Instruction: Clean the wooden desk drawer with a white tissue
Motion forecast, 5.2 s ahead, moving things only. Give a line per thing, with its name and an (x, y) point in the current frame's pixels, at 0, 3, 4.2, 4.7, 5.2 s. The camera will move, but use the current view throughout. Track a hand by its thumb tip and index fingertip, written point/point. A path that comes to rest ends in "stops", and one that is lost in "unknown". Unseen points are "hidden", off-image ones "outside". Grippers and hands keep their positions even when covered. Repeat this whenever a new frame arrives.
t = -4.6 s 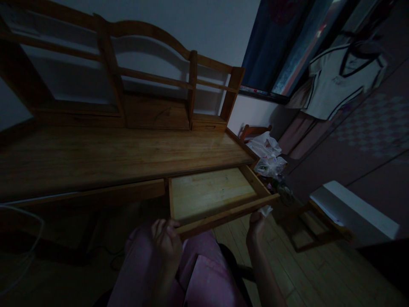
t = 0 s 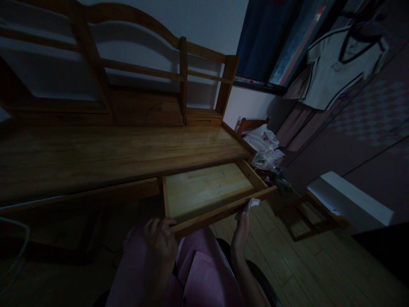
white tissue: (253, 204) (255, 208) (236, 208) (213, 222) (181, 238)
right hand: (243, 213)/(240, 204) (253, 214)/(249, 205) (227, 226)/(233, 211) (205, 244)/(214, 224) (180, 259)/(178, 238)

